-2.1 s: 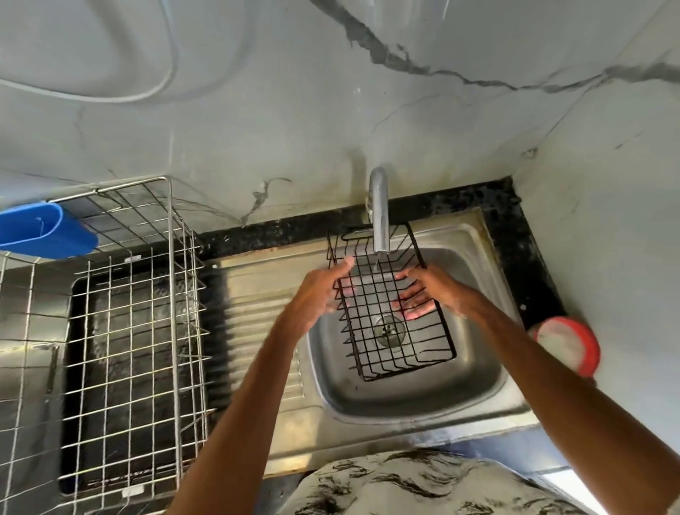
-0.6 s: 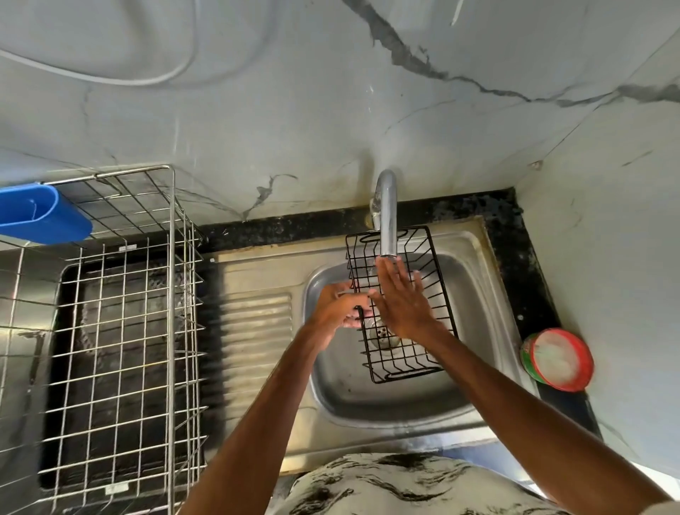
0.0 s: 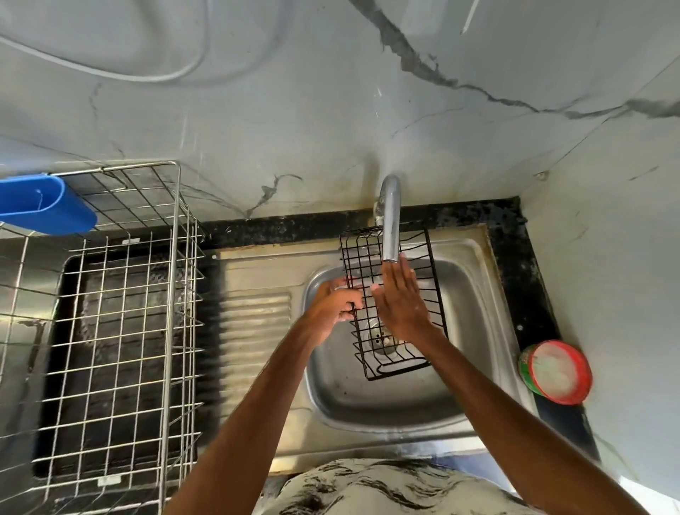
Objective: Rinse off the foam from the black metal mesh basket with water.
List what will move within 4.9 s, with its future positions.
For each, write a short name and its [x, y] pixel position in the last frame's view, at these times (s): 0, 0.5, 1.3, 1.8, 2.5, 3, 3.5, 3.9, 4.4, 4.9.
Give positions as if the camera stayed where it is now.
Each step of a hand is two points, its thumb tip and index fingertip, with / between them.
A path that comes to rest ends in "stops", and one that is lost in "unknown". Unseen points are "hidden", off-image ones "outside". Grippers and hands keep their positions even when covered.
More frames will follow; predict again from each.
black wire mesh basket: [393, 303] [386, 286] [380, 276] [382, 278] [371, 276] [368, 293] [363, 311] [355, 317] [357, 308] [348, 306]
left hand: [366, 305]/[361, 294] [361, 292]/[356, 288] [358, 278]/[343, 266] [360, 283]/[345, 263] [352, 277]/[333, 262] [350, 290]/[328, 272] [345, 310]/[318, 286] [342, 307]/[311, 290] [344, 297]/[312, 281] [333, 296]/[303, 281]
right hand: [376, 285]/[387, 258] [362, 305]/[367, 271] [385, 258]/[371, 259] [370, 272]/[355, 283] [374, 295]/[370, 306] [377, 307]/[373, 313] [375, 295]/[368, 292] [383, 285]/[374, 267] [395, 275]/[389, 263] [384, 230]/[378, 231]

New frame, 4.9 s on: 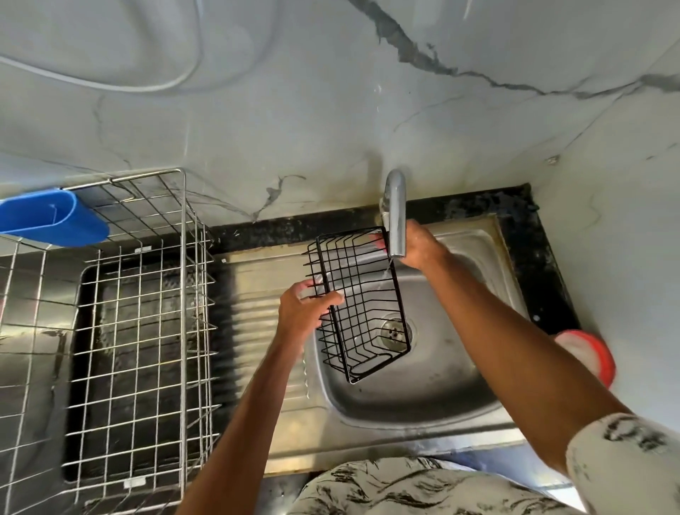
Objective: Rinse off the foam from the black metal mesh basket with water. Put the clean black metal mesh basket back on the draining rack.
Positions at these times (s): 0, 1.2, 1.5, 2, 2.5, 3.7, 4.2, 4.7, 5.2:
black wire mesh basket: [358, 304] [368, 310] [376, 329] [354, 363] [351, 393] [336, 323] [330, 344] [310, 376] [146, 468]
left hand: [342, 294]/[312, 281] [347, 301]/[319, 285] [357, 321]/[338, 314] [360, 380]/[311, 340] [349, 368]/[336, 354] [304, 352]/[309, 310] [292, 355]/[289, 354] [284, 359]/[262, 410] [73, 484]/[74, 504]
right hand: [391, 225]/[385, 226] [406, 247]/[390, 264] [398, 291]/[391, 281] [389, 309]/[374, 304] [414, 333]/[406, 325] [363, 415]/[425, 313] [350, 398]/[416, 328] [328, 417]/[394, 347] outside/[270, 382]

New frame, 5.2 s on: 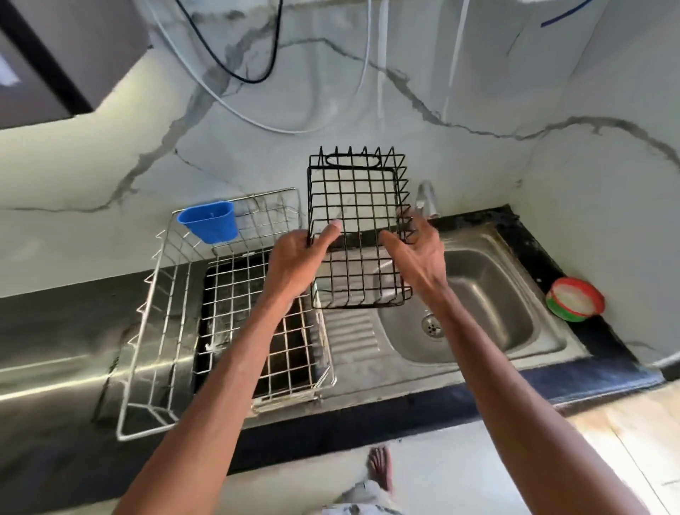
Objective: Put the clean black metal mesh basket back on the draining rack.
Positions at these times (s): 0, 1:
black wire mesh basket: [359, 228] [238, 304]
left hand: [336, 225]/[320, 256] [222, 297]/[220, 305]
right hand: [380, 230]/[401, 209] [242, 304]/[265, 289]

